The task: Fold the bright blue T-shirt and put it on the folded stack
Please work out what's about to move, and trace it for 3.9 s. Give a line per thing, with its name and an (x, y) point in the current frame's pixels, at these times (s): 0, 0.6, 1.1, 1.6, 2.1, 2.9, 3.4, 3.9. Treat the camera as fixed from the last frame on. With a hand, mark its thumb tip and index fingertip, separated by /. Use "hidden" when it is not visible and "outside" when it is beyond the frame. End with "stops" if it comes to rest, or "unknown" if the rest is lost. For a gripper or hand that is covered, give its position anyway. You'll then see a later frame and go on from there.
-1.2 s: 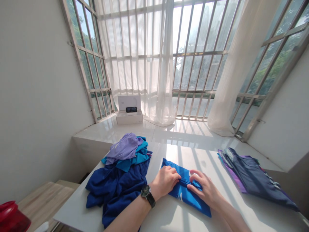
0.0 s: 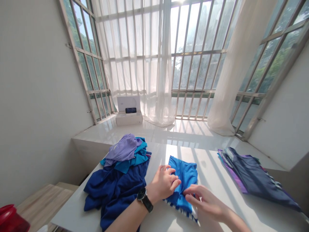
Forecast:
bright blue T-shirt: (183, 185) (183, 191) (184, 185) (184, 187) (185, 187) (185, 187) (185, 187) (195, 213)
left hand: (180, 181)/(178, 183) (178, 189)/(183, 186) (176, 180)/(176, 183) (176, 181)/(175, 184) (183, 188)/(182, 174) (181, 187)/(178, 171) (177, 187)/(176, 171) (198, 231)/(195, 200)
right hand: (184, 195)/(186, 203) (187, 191)/(183, 176) (189, 184)/(188, 180) (186, 185)/(184, 173) (187, 185)/(186, 173) (191, 182)/(190, 171) (193, 184)/(190, 173) (203, 210)/(198, 198)

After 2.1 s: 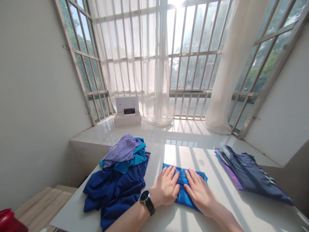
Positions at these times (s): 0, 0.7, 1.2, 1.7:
bright blue T-shirt: (183, 186) (183, 186) (183, 186) (193, 210)
left hand: (181, 186)/(180, 173) (179, 185)/(176, 170) (175, 186)/(174, 170) (195, 228)/(192, 198)
right hand: (185, 184)/(184, 172) (189, 180)/(188, 170) (190, 182)/(188, 171) (201, 207)/(195, 196)

